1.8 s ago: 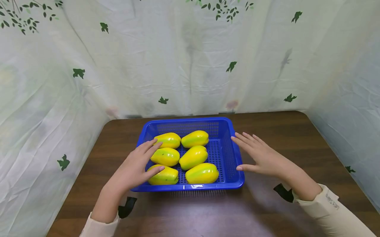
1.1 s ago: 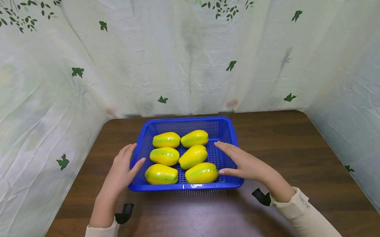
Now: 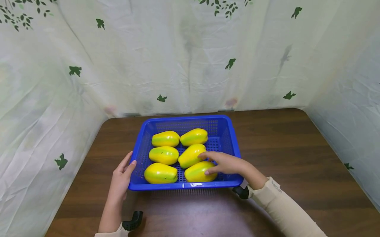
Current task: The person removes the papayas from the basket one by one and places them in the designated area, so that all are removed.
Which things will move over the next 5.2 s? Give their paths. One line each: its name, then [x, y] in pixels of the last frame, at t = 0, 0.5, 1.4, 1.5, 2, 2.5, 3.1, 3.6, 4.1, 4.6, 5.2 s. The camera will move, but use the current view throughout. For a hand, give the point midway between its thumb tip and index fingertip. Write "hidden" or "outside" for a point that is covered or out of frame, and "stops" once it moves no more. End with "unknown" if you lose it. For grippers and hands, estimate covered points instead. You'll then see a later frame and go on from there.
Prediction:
yellow papaya: [200, 172] [200, 172] [201, 167] [201, 165] [213, 153] [235, 137] [251, 133] [251, 138] [249, 140] [246, 136] [246, 136]
right hand: [196, 165] [197, 168] [200, 163] [200, 161] [214, 152] [239, 140] [253, 136] [250, 139] [249, 139] [252, 134] [243, 124]

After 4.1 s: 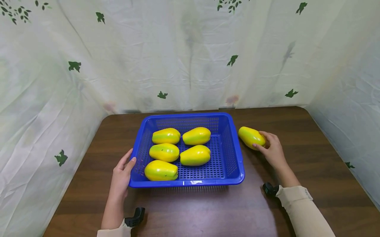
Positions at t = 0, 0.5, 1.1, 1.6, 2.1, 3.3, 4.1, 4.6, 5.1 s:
yellow papaya: [195, 156] [195, 156] [195, 156] [195, 156] [195, 156] [195, 155] [194, 153] [193, 145] [203, 137]
right hand: [250, 138] [253, 132] [245, 122] [221, 117] [198, 122] [191, 151] [192, 150] [192, 142] [204, 135]

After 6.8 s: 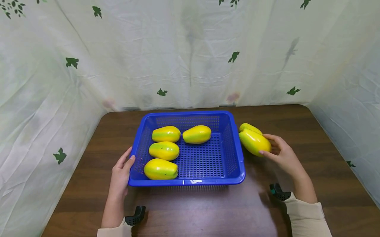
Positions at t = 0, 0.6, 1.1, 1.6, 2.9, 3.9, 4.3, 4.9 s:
right hand: [256, 143] [253, 148] [253, 146] [255, 139] [215, 116] [190, 125] [192, 129] [194, 132]

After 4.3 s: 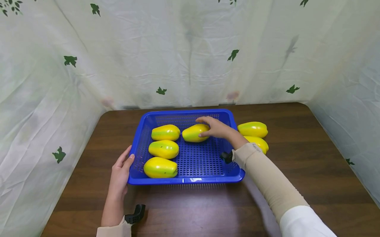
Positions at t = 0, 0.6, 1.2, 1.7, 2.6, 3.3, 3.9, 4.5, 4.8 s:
yellow papaya: [196, 133] [196, 133] [196, 130] [198, 125] [208, 125] [233, 133] [256, 144] [258, 162] [256, 163]
right hand: [192, 128] [193, 131] [194, 128] [196, 124] [208, 125] [236, 134] [259, 147] [258, 164] [254, 164]

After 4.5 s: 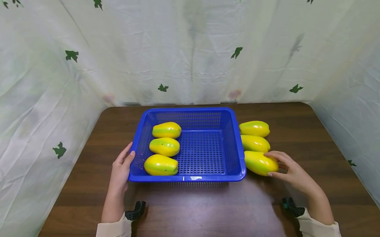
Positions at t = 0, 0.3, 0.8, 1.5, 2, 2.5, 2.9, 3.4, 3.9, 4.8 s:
right hand: [260, 164] [256, 165] [255, 162] [259, 143] [248, 131] [219, 124] [190, 130] [169, 134] [162, 139] [163, 145]

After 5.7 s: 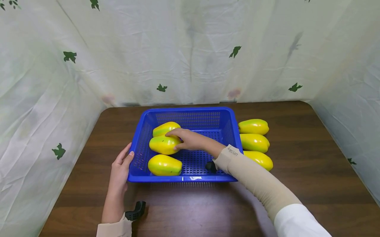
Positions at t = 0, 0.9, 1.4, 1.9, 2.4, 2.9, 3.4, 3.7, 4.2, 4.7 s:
yellow papaya: [165, 145] [175, 133] [193, 128] [218, 127] [251, 127] [282, 133] [284, 141] stops
right hand: [164, 142] [177, 131] [196, 127] [222, 126] [255, 128] [285, 133] [287, 140] [286, 140] [285, 134] [273, 126]

